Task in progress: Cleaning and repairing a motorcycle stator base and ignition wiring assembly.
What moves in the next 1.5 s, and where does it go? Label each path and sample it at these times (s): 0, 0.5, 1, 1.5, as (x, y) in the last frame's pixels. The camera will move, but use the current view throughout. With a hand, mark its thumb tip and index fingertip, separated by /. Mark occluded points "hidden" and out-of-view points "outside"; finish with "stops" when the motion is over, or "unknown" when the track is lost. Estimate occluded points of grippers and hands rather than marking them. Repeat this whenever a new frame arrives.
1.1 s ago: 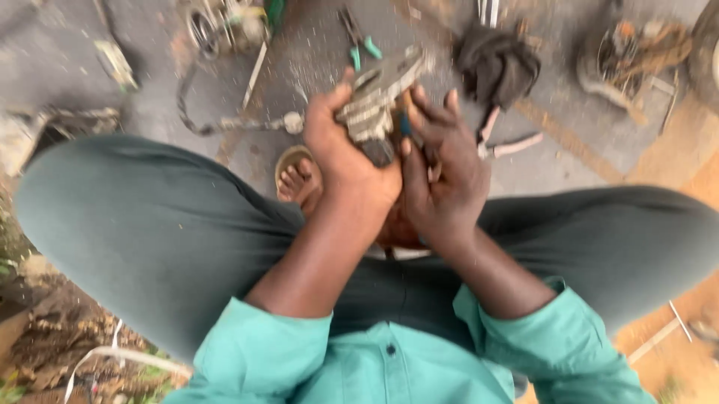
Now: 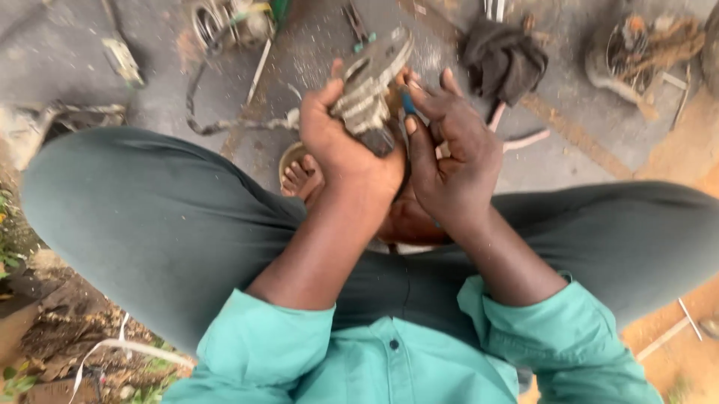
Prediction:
right hand: (415, 116)/(412, 96) (414, 103)/(413, 85) (409, 108)/(418, 115) (412, 104)/(415, 91)

